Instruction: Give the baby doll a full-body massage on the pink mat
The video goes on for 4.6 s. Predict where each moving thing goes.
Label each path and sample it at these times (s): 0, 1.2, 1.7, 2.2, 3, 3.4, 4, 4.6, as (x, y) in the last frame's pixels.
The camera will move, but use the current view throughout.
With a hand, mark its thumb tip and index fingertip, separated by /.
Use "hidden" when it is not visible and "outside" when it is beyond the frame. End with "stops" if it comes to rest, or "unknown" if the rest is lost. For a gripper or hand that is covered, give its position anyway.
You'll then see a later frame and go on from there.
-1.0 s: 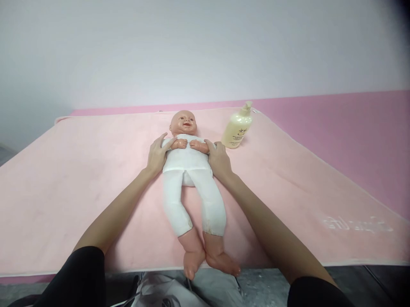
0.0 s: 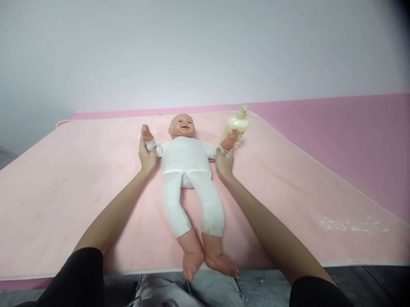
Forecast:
left hand: (157, 146)/(150, 132) (160, 144)/(146, 131) (165, 144)/(157, 131) (167, 136)/(165, 139) (164, 165)/(166, 155) (160, 163)/(165, 156) (164, 139)/(162, 149) (166, 143)/(167, 141)
right hand: (219, 149)/(225, 142) (207, 152)/(210, 142) (205, 140)/(204, 142) (197, 133)/(200, 143) (207, 160)/(207, 157) (211, 156)/(209, 151) (203, 139)/(206, 148) (206, 148)/(205, 149)

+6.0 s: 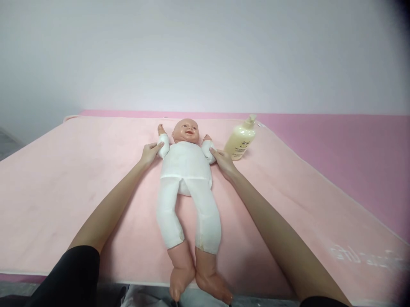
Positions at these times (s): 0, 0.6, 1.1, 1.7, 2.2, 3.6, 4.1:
left hand: (164, 143)/(163, 150) (159, 161)/(165, 153) (160, 160)/(163, 154) (165, 143)/(166, 149) (165, 160)/(170, 149) (167, 144)/(168, 151) (166, 162)/(170, 152)
right hand: (209, 148)/(208, 155) (210, 163)/(210, 158) (212, 162)/(210, 158) (208, 149)/(207, 155) (208, 162)/(207, 158) (207, 150)/(206, 156) (210, 164)/(209, 160)

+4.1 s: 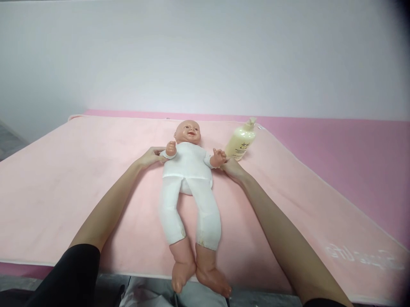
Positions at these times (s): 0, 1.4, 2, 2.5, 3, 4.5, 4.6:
right hand: (211, 164)/(210, 160) (209, 152)/(208, 157) (212, 165)/(211, 163) (213, 156)/(209, 156) stops

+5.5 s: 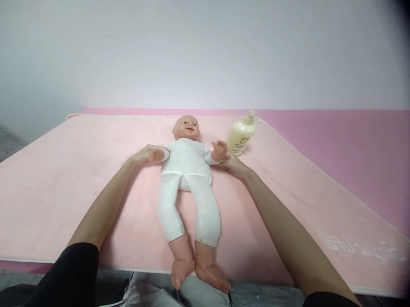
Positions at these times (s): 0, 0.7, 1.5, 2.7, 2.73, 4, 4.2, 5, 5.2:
left hand: (161, 160)/(166, 154) (170, 153)/(168, 145) (136, 140)/(138, 143) (135, 154)/(140, 150) stops

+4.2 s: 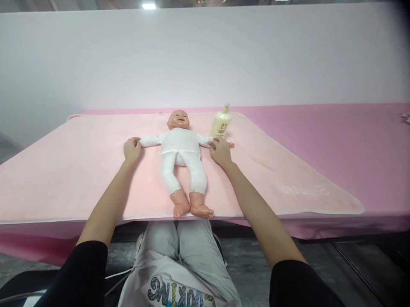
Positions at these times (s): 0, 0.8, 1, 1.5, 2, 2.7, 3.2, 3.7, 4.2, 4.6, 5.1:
left hand: (137, 143)/(141, 140) (138, 144)/(141, 140) (138, 144)/(141, 140) (138, 144)/(141, 140) (150, 146)/(153, 140) (180, 200)/(189, 192) (174, 206)/(191, 201) (175, 205)/(191, 202) (180, 216)/(191, 202) (175, 230)/(189, 213) (180, 218)/(191, 203)
right hand: (212, 147)/(208, 145) (212, 147)/(208, 144) (212, 147)/(208, 144) (212, 147)/(208, 145) (229, 144)/(233, 137) (233, 142)/(238, 140) (229, 143)/(234, 142) (218, 136)/(220, 136) (210, 136)/(218, 130) (219, 136)/(228, 136) (218, 136)/(227, 133)

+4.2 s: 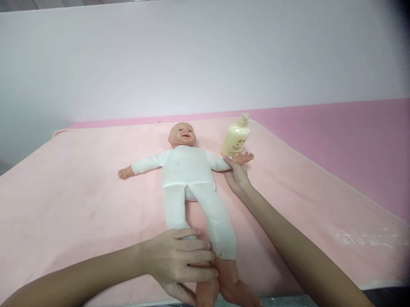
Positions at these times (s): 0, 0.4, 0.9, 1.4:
left hand: (199, 304)/(213, 274) outside/(211, 288) outside/(213, 275) outside/(184, 279)
right hand: (224, 157)/(234, 149) (235, 155)/(245, 153) stops

